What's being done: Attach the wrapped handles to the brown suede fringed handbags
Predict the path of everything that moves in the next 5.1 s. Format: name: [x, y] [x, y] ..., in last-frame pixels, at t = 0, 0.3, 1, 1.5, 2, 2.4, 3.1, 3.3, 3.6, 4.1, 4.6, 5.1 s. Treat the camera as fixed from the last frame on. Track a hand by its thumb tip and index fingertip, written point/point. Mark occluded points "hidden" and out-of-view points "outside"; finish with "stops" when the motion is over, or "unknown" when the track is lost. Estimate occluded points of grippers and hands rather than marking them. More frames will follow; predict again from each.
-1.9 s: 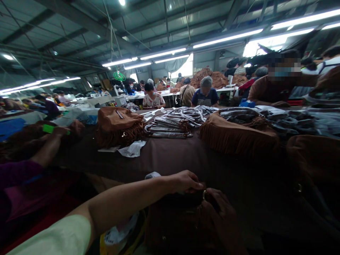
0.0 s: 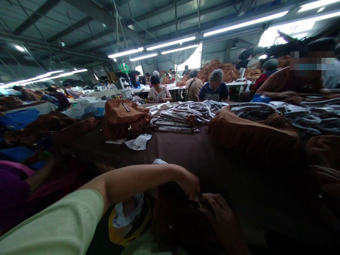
brown suede fringed handbag: [181, 218] [181, 219] [180, 220] [180, 223] [185, 227] [192, 229] [179, 218] [179, 221] [180, 223] [184, 220] [186, 224] [186, 228]
white-wrapped bag handle: [160, 162] [158, 165] [159, 165] [161, 167] [158, 177] [165, 186] [185, 168] [185, 170] [179, 168] [170, 163] [162, 173] [163, 175]
left hand: [197, 203]/[192, 200] [197, 206]/[191, 205] [199, 201]/[192, 198] [203, 206]/[199, 203] [208, 205]/[201, 204] [213, 201]/[213, 207] [200, 193]/[199, 189] [203, 198]/[201, 194] [206, 197]/[202, 192] [211, 199]/[207, 197] [215, 206]/[209, 203] [211, 204]/[204, 201]
right hand: [203, 207]/[202, 196] [202, 207]/[201, 197] [200, 206]/[202, 208] [205, 203]/[208, 210] [211, 195]/[212, 203] [212, 193]/[214, 200] [200, 198]/[200, 195] [201, 199]/[203, 203] [204, 201]/[205, 210] [210, 199]/[209, 204] [215, 205]/[210, 204] [212, 205]/[210, 211]

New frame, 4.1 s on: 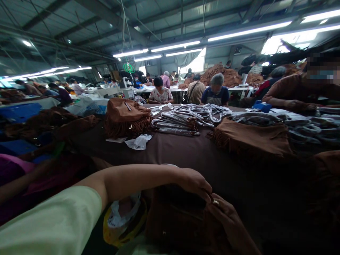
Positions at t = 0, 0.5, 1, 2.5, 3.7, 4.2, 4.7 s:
brown suede fringed handbag: [181, 223] [183, 228] [182, 231] stops
white-wrapped bag handle: [169, 165] [161, 174] [162, 176] [162, 176] [160, 177] [159, 180] [160, 177]
left hand: [209, 203]/[205, 201] [212, 211]/[207, 207] [209, 209]/[201, 204] [204, 207]/[199, 204] [204, 207]/[199, 207] [205, 205]/[201, 209] [204, 203]/[201, 202]
right hand: [208, 203]/[206, 208] [213, 209]/[208, 208] [210, 209]/[208, 215] [205, 207]/[204, 217] [206, 208]/[202, 212] [209, 211]/[208, 217] [208, 210]/[205, 217]

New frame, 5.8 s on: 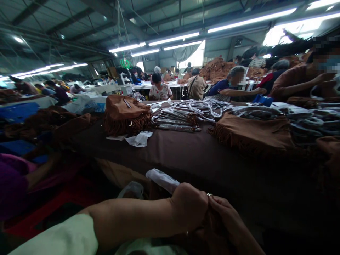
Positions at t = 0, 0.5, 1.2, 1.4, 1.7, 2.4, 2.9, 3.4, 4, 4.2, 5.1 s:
brown suede fringed handbag: [197, 235] [188, 224] [190, 222] [189, 222] [184, 221] [180, 222] [182, 221] [188, 223] [183, 218] [181, 219] [181, 222]
white-wrapped bag handle: [163, 180] [164, 179] [165, 178] [167, 180] [164, 177] [161, 174] [164, 176] [165, 178] [177, 177] [177, 178] [174, 185]
left hand: [204, 203]/[200, 203] [210, 201]/[204, 202] [209, 203]/[203, 207] [212, 197]/[202, 202] [202, 195]/[194, 198] [204, 203]/[193, 205] [199, 205]/[191, 206] [211, 203]/[201, 207] [203, 203]/[199, 197] [200, 194]/[197, 194] [201, 200]/[196, 201]
right hand: [209, 197]/[204, 202] [212, 193]/[208, 199] [212, 192]/[210, 202] [210, 189]/[211, 205] [204, 190]/[202, 203] [200, 194]/[200, 204] [201, 194]/[204, 208] [207, 195]/[209, 206] [198, 202]/[201, 213] [198, 194]/[201, 205] [200, 206]/[197, 207]

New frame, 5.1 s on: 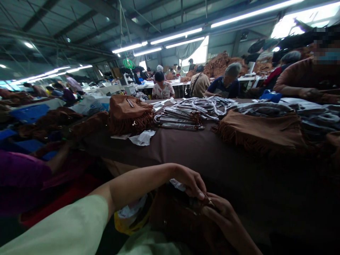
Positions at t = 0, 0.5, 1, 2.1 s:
brown suede fringed handbag: [183, 221] [184, 221] [184, 221] [191, 217]
white-wrapped bag handle: [177, 184] [165, 168] hidden hidden
left hand: [204, 200]/[199, 201] [210, 208]/[204, 205] [205, 206]/[199, 200] [229, 181]/[217, 174]
right hand: [204, 206]/[200, 206] [208, 208]/[209, 215] [204, 206]/[202, 210] [216, 195]/[219, 186]

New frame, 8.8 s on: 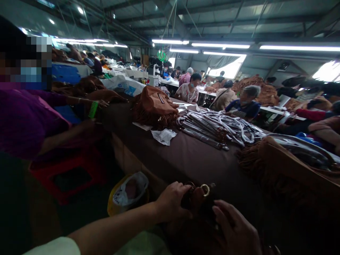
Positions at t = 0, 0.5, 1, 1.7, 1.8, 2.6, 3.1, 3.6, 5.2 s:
brown suede fringed handbag: [194, 227] [187, 225] [188, 228] [184, 228] [184, 229] [186, 234] [186, 235] [185, 240] hidden
left hand: [194, 224]/[192, 190] [205, 210]/[201, 188] [201, 209]/[202, 199] [194, 207]/[192, 187] [195, 211]/[193, 188] [196, 217]/[192, 188] [196, 218]/[192, 190] [195, 223]/[193, 193] unknown
right hand: [213, 203]/[212, 200] [200, 197]/[200, 194] [202, 196]/[201, 191] [197, 204]/[193, 203] [198, 202]/[194, 203] [198, 195]/[191, 193] [195, 203]/[192, 195] [194, 205]/[190, 199] [195, 139]/[198, 135]

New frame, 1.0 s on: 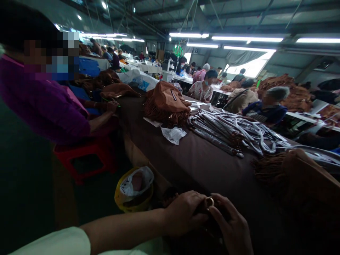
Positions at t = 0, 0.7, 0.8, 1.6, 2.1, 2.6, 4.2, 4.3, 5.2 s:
brown suede fringed handbag: [192, 237] [188, 235] [187, 236] [189, 241] [189, 243] [188, 247] hidden hidden [176, 188]
white-wrapped bag handle: [216, 143] [216, 143] [216, 143] [216, 143] [216, 143] [216, 143] [212, 141] [213, 141] [208, 154]
left hand: [209, 220]/[210, 208] [201, 215]/[200, 192] [201, 220]/[200, 193] [202, 227]/[199, 193] [201, 228]/[199, 196] [200, 232]/[199, 199] unknown
right hand: [211, 206]/[209, 199] [204, 212]/[199, 210] [204, 210]/[200, 210] [206, 203]/[197, 199] [202, 211]/[198, 200] [200, 213]/[196, 204] [206, 141]/[210, 137] [206, 142]/[209, 139] [198, 145]/[196, 146]

